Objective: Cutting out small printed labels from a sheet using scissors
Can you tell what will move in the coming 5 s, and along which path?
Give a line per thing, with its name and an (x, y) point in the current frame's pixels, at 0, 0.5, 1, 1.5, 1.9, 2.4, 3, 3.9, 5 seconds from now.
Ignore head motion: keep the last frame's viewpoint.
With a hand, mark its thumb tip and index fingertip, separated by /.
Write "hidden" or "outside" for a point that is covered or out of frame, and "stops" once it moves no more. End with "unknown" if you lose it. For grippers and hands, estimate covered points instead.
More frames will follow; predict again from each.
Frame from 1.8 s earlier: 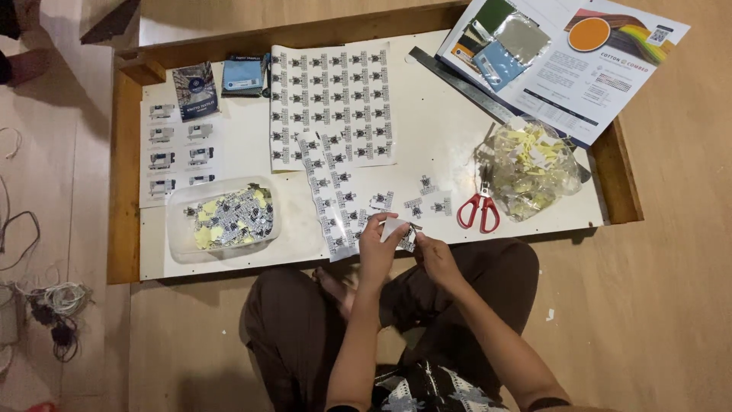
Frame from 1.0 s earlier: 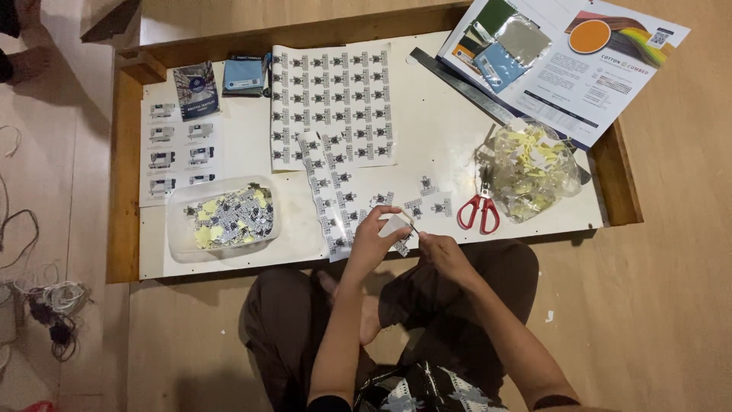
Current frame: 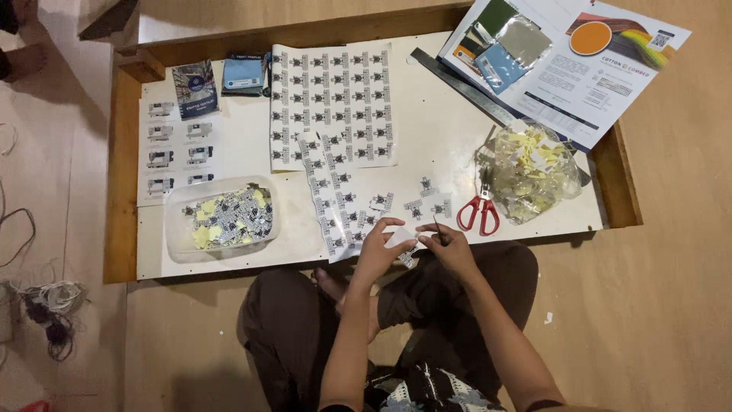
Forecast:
small printed label: (403, 247) (393, 247) (391, 249) (403, 254) (413, 259) (423, 250) (420, 245) (402, 237) (403, 238)
small black thread snips: (439, 232) (467, 223) (572, 156) (478, 225) (442, 240) (456, 236) (458, 234) (435, 241) (425, 251)
translucent label offcut: hidden (429, 234) (551, 164) hidden hidden hidden hidden hidden hidden
left hand: (416, 243)/(403, 221) (401, 241)/(388, 221) (401, 245)/(388, 225) (414, 248)/(401, 232) (424, 263)/(415, 243) (411, 249)/(403, 234) (419, 247)/(413, 237) (406, 236)/(406, 220) (414, 235)/(406, 225)
right hand: (419, 239)/(419, 229) (450, 224)/(451, 217) (553, 158)/(563, 158) (462, 227)/(464, 226) (424, 255)/(429, 247) (435, 240)/(444, 237) (434, 243)/(444, 238) (439, 236)/(421, 249) (426, 242)/(425, 265)

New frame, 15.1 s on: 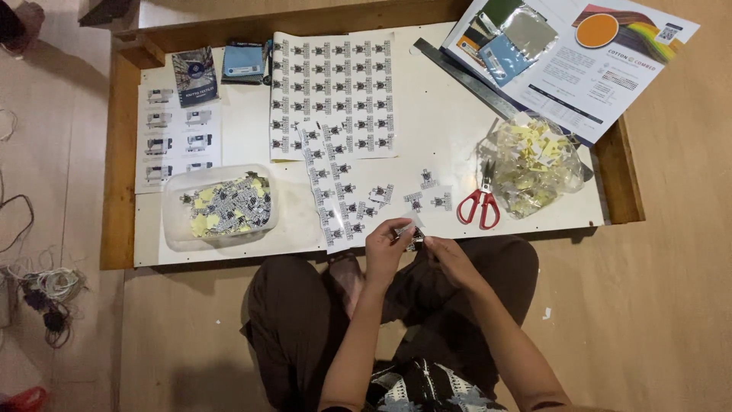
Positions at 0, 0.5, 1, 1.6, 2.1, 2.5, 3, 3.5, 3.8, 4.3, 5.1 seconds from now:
small printed label: (409, 232) (413, 233) (414, 234) (413, 233) (411, 232) (408, 226) (415, 233) (415, 235) (413, 234) (417, 225) (401, 219)
small black thread snips: (421, 238) (426, 239) (426, 239) (426, 240) (426, 236) (428, 235) (447, 219) (444, 224) (443, 224) (444, 230) (419, 236)
left hand: (413, 230)/(410, 221) (417, 232)/(412, 222) (418, 230)/(413, 219) (419, 230)/(415, 218) (419, 228)/(414, 215) (411, 225)/(406, 207) (421, 238)/(414, 214) (413, 234)/(407, 214) (405, 225)/(398, 212) (403, 221)/(401, 219) (395, 223)/(394, 205)
right hand: (430, 237)/(435, 258) (429, 237)/(434, 258) (430, 239)/(430, 259) (433, 239)/(433, 259) (433, 233)/(431, 252) (430, 236)/(426, 254) (434, 233)/(438, 223) (427, 235)/(430, 226) (425, 232)/(429, 224) (428, 224)/(432, 225) (421, 245)/(412, 253)

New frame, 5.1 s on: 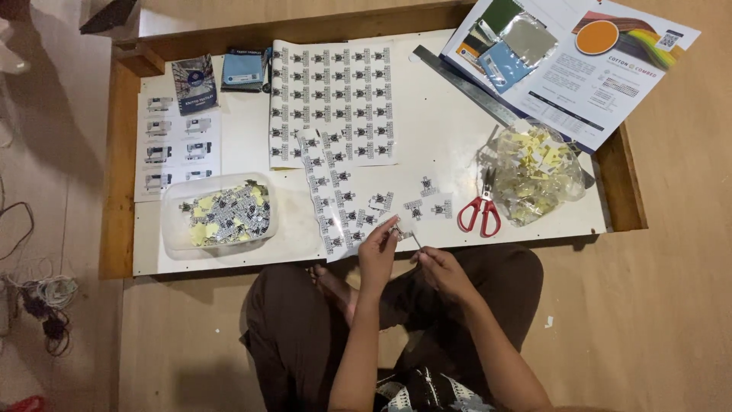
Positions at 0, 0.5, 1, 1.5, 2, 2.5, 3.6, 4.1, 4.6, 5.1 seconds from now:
left hand: (396, 234)/(395, 216) (402, 239)/(409, 223) (406, 246)/(410, 228) (407, 248)/(411, 228) (407, 247)/(411, 228) (409, 245)/(411, 224) (407, 251)/(410, 228) (406, 249)/(411, 227) (408, 250)/(412, 225) (413, 248)/(413, 228)
right hand: (422, 255)/(414, 263) (421, 250)/(419, 279) (420, 254)/(418, 283) (420, 253)/(423, 283) stops

